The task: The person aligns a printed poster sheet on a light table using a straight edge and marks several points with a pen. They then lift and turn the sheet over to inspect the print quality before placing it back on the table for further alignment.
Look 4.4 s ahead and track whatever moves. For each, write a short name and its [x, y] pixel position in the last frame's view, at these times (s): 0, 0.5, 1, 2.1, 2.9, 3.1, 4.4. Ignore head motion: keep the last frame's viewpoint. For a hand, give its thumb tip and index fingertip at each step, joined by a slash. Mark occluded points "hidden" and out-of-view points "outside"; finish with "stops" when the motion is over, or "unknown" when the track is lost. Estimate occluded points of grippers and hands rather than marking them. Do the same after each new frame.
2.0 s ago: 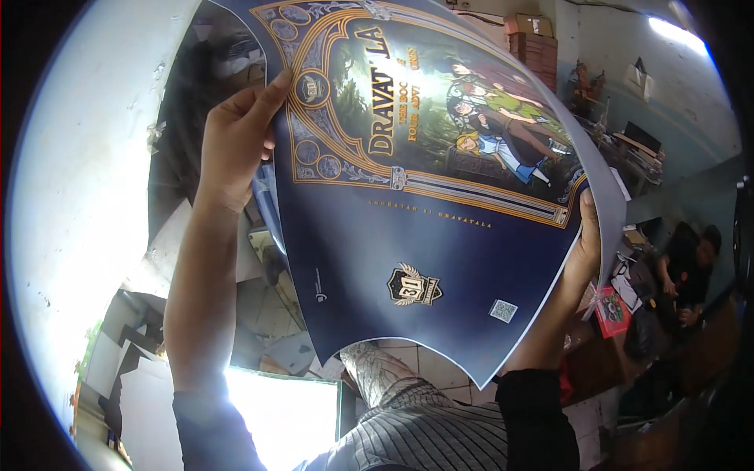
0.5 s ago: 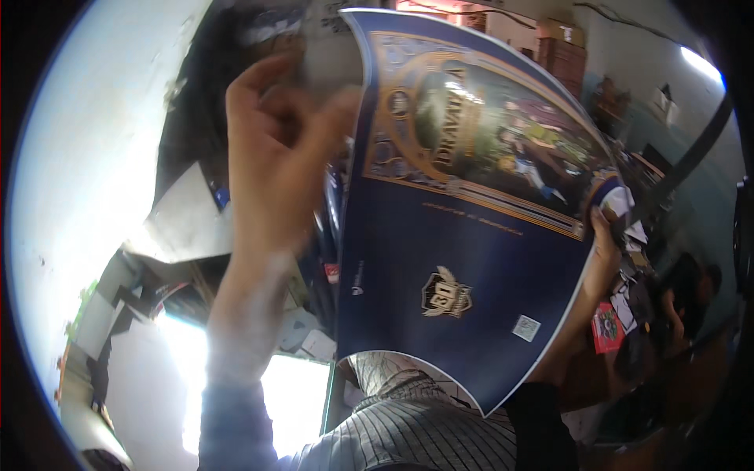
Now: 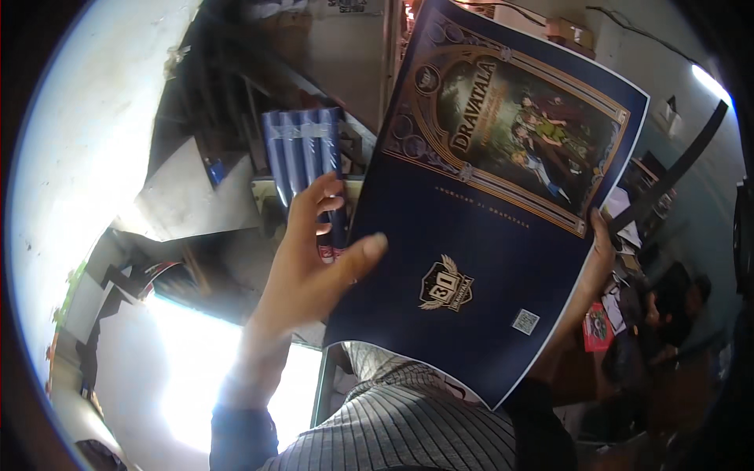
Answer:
long metal ruler: [674, 174] [699, 187] [695, 216] [706, 195] [689, 249] [685, 244] [680, 224]
left hand: [379, 239]/[326, 176] [358, 189]/[368, 204] [378, 195]/[388, 208] [372, 193]/[383, 204] [342, 194]/[356, 199] [335, 194]/[352, 195] [335, 206]/[352, 213]
right hand: [600, 210]/[590, 201] [615, 209]/[611, 204] [626, 210]/[624, 209] [617, 204]/[613, 203] [624, 224]/[621, 215] [620, 221]/[616, 216] [597, 209]/[602, 202]

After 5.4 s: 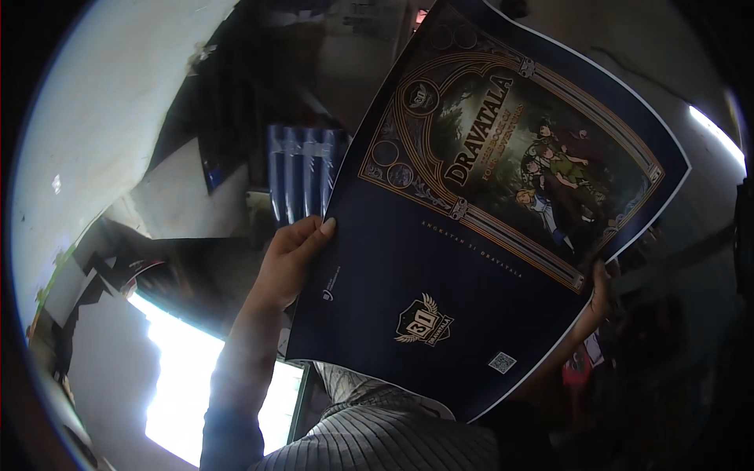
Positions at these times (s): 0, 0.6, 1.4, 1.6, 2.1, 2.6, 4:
navy Dravatala poster sheet: [477, 235] [474, 239] [462, 245] [457, 250] [461, 256] [454, 269] [489, 303]
long metal ruler: [672, 253] [678, 278] [660, 263] [661, 270] [661, 264] [644, 246] [590, 145]
left hand: [328, 218]/[338, 236] [329, 223]/[336, 240] [312, 238]/[326, 245] [292, 247]/[310, 248] [265, 264]/[283, 249] [281, 277]/[296, 269] [341, 398]/[347, 378]
right hand: [599, 259]/[602, 248] [600, 259]/[601, 247] [594, 251]/[594, 241] [591, 257]/[595, 240] [594, 261]/[595, 245] [580, 254]/[578, 241] [566, 223]/[557, 212]

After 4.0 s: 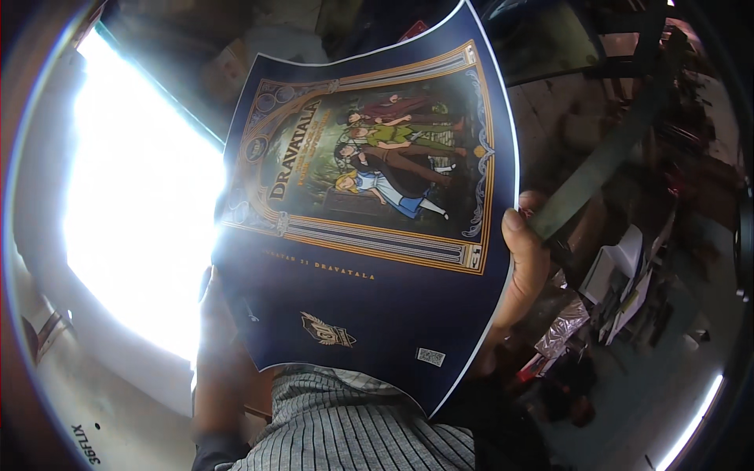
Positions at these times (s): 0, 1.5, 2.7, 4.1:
navy Dravatala poster sheet: [359, 241] [126, 228] hidden hidden
long metal ruler: [613, 135] [128, 266] hidden [61, 264]
left hand: [218, 259]/[237, 246] [138, 361]/[160, 325] [239, 166]/[216, 148] [59, 225]/[77, 204]
right hand: [511, 210]/[516, 190] [207, 307]/[195, 301] [327, 275]/[330, 265] [253, 208]/[235, 165]

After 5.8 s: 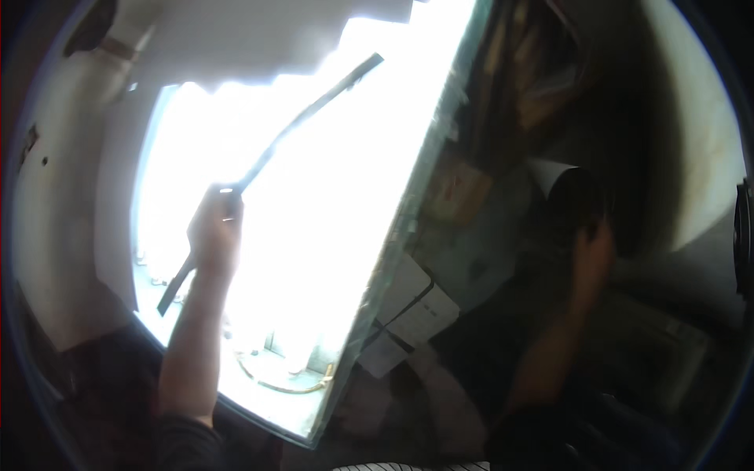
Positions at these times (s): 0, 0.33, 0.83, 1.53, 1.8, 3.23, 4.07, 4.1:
navy Dravatala poster sheet: [565, 194] [598, 264] [371, 305] [351, 246] [317, 67] [285, 69] stops
navy Dravatala poster sheet: [118, 194] [118, 194] [118, 194] [118, 194] [118, 194] [178, 234] [258, 301] [255, 300]
long metal ruler: [262, 162] [346, 169] [218, 230] [174, 199] [88, 70] hidden [314, 338] [310, 339]
left hand: [214, 193]/[212, 181] [315, 199]/[313, 206] [225, 266]/[232, 247] [171, 247]/[168, 227] [85, 118]/[89, 103] [212, 298]/[188, 256] [316, 283]/[324, 244] [322, 274]/[332, 235]
right hand: [587, 220]/[601, 211] [606, 381]/[621, 324] [207, 323]/[215, 306] [470, 348]/[481, 333] [534, 194]/[546, 160] [364, 459]/[385, 449] [284, 400]/[302, 394] [287, 398]/[305, 392]

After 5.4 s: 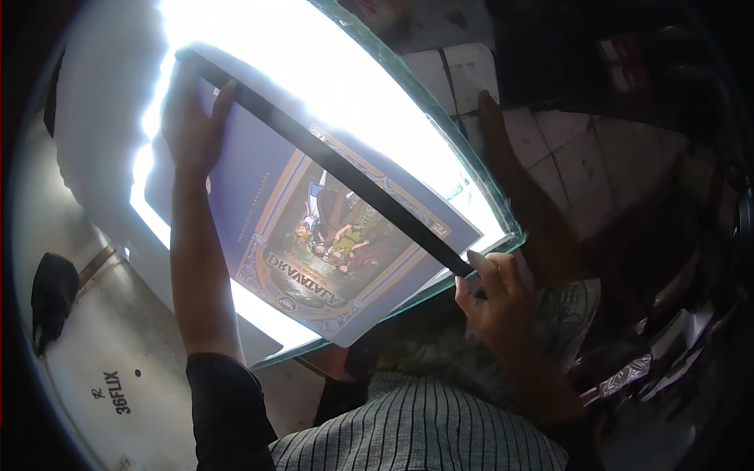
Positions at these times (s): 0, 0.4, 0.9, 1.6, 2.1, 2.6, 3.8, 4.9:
long metal ruler: [342, 171] [349, 163] [348, 161] [346, 163] [330, 160] [322, 124] [344, 114] [336, 154]
left hand: [232, 80]/[197, 54] [237, 92]/[190, 54] [234, 91]/[192, 56] [232, 92]/[191, 59] [239, 101]/[196, 67] [258, 96]/[196, 61] unknown
right hand: [464, 277]/[474, 248] [472, 265]/[482, 247] [473, 263]/[485, 250] [471, 265]/[483, 252] [473, 272]/[483, 257] [484, 263]/[490, 248] [485, 264]/[493, 246] [471, 266]/[483, 251]

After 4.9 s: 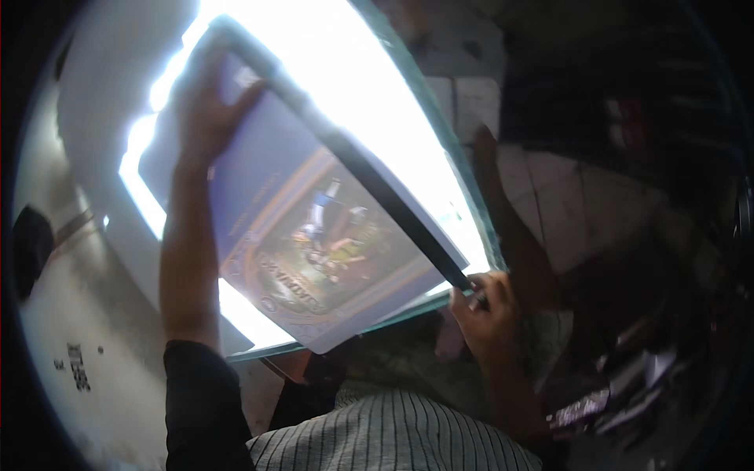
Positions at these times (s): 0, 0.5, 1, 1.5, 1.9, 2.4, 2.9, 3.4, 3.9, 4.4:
long metal ruler: [359, 165] [363, 164] [363, 165] [355, 163] [362, 166] [360, 166] [366, 164] [347, 138] [346, 132] [356, 125]
right hand: [460, 292]/[475, 280] [460, 288]/[475, 278] [459, 289]/[473, 279] [459, 289]/[472, 277] [461, 280]/[472, 276] [461, 281]/[471, 279] [464, 279]/[474, 277] [470, 282]/[481, 281] [470, 282]/[483, 282] [476, 278]/[489, 275]

